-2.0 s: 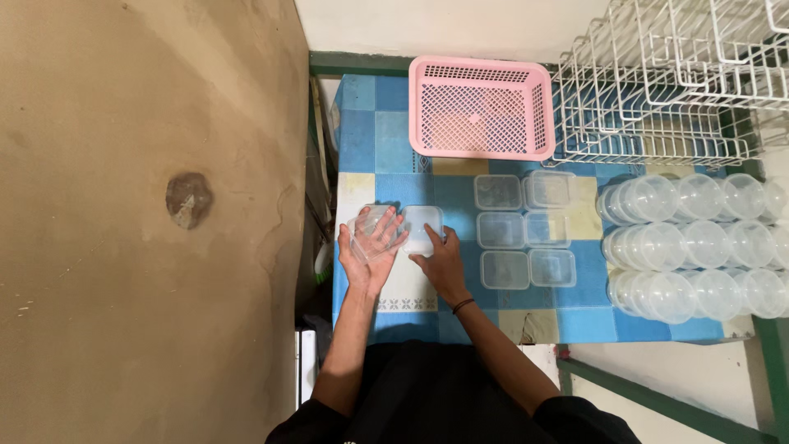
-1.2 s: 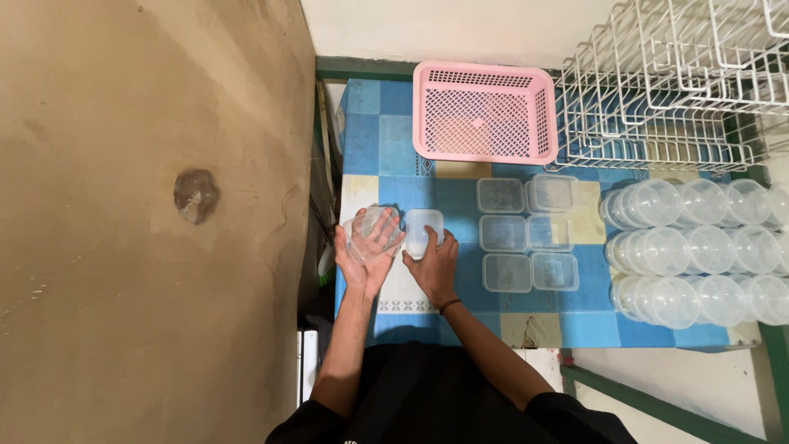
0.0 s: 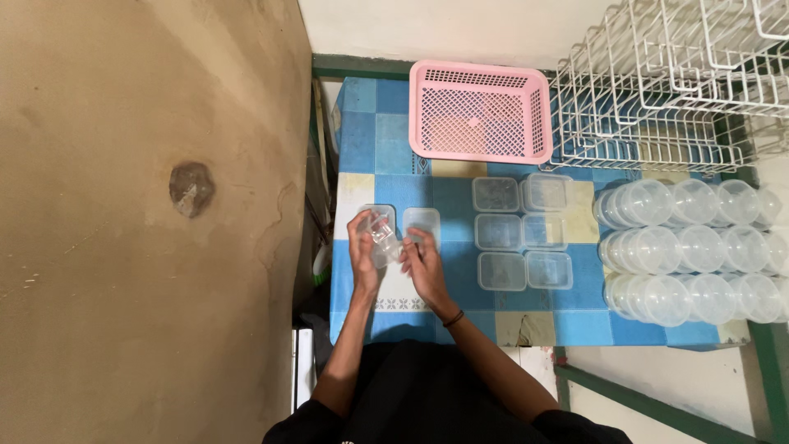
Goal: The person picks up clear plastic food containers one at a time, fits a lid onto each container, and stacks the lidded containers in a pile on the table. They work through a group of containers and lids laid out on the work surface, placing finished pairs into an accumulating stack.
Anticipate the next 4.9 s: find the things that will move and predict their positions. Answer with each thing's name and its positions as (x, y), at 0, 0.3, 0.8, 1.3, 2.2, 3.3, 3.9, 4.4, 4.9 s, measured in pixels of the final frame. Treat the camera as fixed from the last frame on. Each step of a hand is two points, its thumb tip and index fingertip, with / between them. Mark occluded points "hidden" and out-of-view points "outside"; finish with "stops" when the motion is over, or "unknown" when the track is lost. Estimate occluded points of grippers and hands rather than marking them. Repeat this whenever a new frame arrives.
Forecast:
clear rectangular plastic container: (546, 194) (546, 194) (546, 194) (546, 194) (546, 194) (546, 194) (546, 194) (544, 199) (531, 224)
clear rectangular plastic lid: (549, 191) (549, 191) (549, 191) (549, 191) (549, 191) (549, 191) (549, 191) (545, 195) (540, 221)
left hand: (367, 234)/(368, 211) (378, 239)/(382, 217) (366, 244)/(360, 224) (370, 246)/(358, 211) (366, 249)/(357, 215) (411, 249)/(403, 230) (560, 204)/(552, 177) (564, 203)/(546, 177) (544, 203)/(556, 199)
right hand: (407, 243)/(408, 231) (399, 248)/(409, 224) (391, 237)/(402, 209) (391, 234)/(401, 208) (389, 240)/(399, 209) (514, 275)/(522, 262) (592, 215)/(615, 197) (575, 215)/(592, 197) (565, 256)/(578, 238)

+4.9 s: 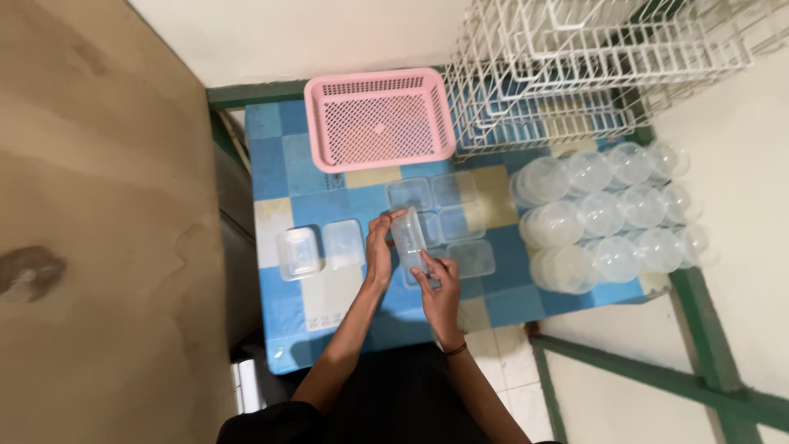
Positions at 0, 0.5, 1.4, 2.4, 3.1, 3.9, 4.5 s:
clear rectangular plastic container: (407, 234) (371, 259) (350, 260) (351, 259) (348, 252) (348, 257) (339, 251)
clear rectangular plastic lid: (414, 231) (376, 258) (356, 258) (358, 255) (357, 247) (354, 255) (344, 249)
left hand: (387, 220)/(402, 213) (343, 255)/(358, 247) (318, 251)/(347, 245) (321, 246)/(336, 248) (304, 251)/(333, 239) (323, 255)/(330, 240) (296, 240)/(324, 238)
right hand: (412, 269)/(421, 249) (358, 306)/(366, 290) (339, 306)/(341, 292) (334, 282)/(337, 276) (339, 284)/(343, 271) (351, 273)/(349, 264) (319, 297)/(323, 283)

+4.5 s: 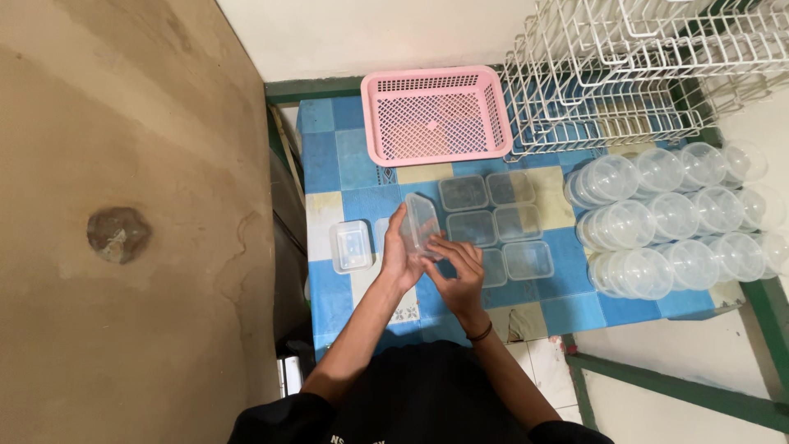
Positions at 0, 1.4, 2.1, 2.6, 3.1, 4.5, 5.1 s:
clear rectangular plastic container: (418, 227) (416, 230) (410, 228) (408, 226) (401, 228) (406, 236) (401, 241)
clear rectangular plastic lid: (424, 224) (422, 226) (414, 226) (415, 222) (411, 224) (429, 220) (443, 224)
left hand: (400, 206)/(418, 207) (412, 216)/(407, 196) (384, 206)/(409, 204) (380, 211)/(398, 197) (389, 211)/(392, 200) (383, 210)/(399, 212) (378, 215)/(401, 208)
right hand: (423, 260)/(431, 246) (420, 258)/(426, 247) (423, 264)/(431, 243) (427, 251)/(432, 241) (428, 250)/(428, 243) (437, 255)/(440, 249) (440, 253)/(467, 225)

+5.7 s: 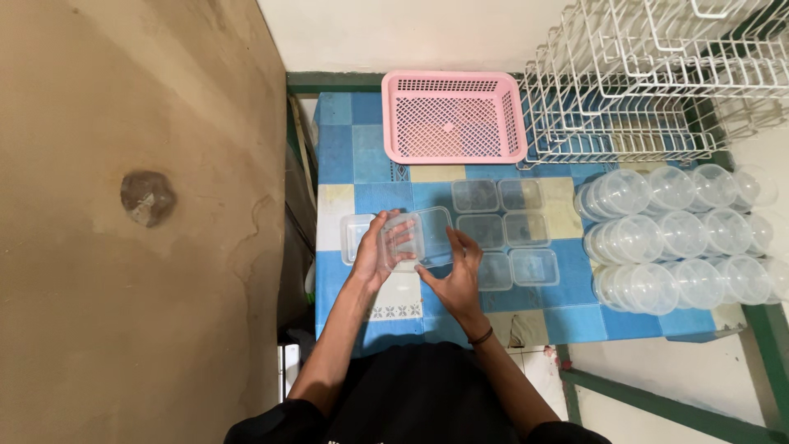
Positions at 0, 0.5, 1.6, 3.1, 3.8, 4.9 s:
clear rectangular plastic container: (402, 241) (365, 230) (363, 222) (361, 227) (362, 227) (363, 221)
clear rectangular plastic lid: (432, 237) (414, 233) (405, 231) (403, 224) stops
left hand: (383, 213)/(401, 212) (335, 208)/(356, 199) (328, 199)/(352, 190) (345, 215)/(345, 202) (339, 219)/(344, 203) (381, 244)/(353, 213)
right hand: (418, 270)/(448, 228) (400, 260)/(428, 226) (389, 254)/(409, 225) (380, 235)/(385, 221) (373, 237)/(379, 222) (388, 247)/(406, 218)

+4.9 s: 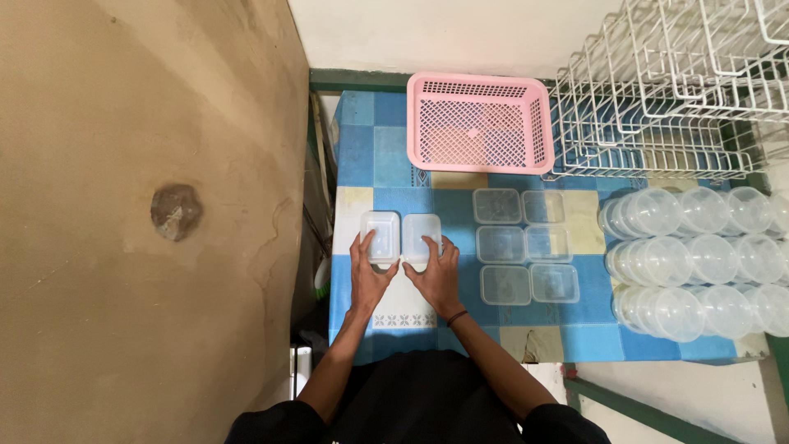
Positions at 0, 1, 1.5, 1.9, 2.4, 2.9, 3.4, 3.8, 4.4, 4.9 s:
clear plastic container with lid: (505, 285) (505, 285) (505, 285) (505, 293) (481, 297) (488, 288) (493, 276) (491, 272) (495, 265) (494, 262)
left hand: (397, 263)/(371, 230) (384, 276)/(363, 258) (476, 295)/(462, 290) (483, 294)/(472, 291) (461, 296)/(451, 296) (466, 257)/(480, 256) (466, 247)/(494, 245) (466, 241)/(492, 242) (478, 243)/(501, 248) (490, 254)/(492, 235)
right hand: (404, 266)/(425, 238) (436, 279)/(450, 258) (488, 309)/(498, 297) (499, 325)/(512, 310) (494, 339)/(495, 325) (498, 330)/(510, 319) (491, 317)/(504, 311) (509, 303)/(507, 302) (509, 300)/(516, 295) (502, 294)/(507, 287)

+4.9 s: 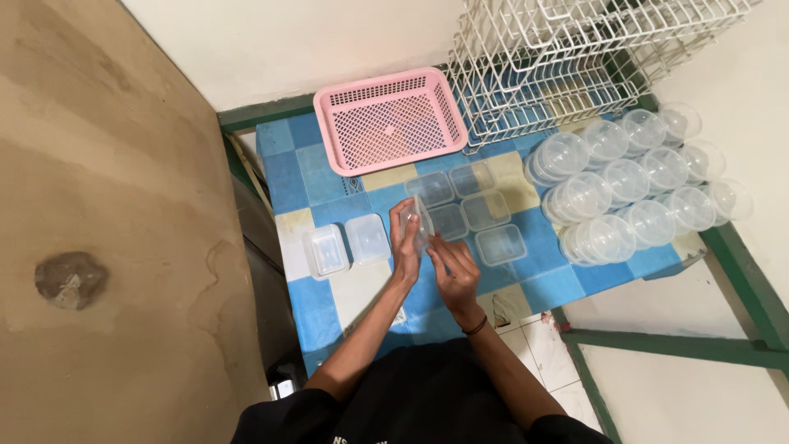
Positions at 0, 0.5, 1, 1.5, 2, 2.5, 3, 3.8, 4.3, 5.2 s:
clear plastic container with lid: (419, 224) (419, 232) (414, 232) (411, 232) (410, 235) (414, 225) (411, 229) (417, 232) (408, 230) (408, 237)
left hand: (411, 217)/(413, 202) (406, 220)/(414, 206) (391, 215)/(418, 208) (399, 218)/(403, 204) (398, 218)/(399, 207) (390, 211)/(399, 195) (398, 209)/(401, 205) (403, 209)/(407, 203) (387, 212)/(405, 210) (396, 223)/(403, 211)

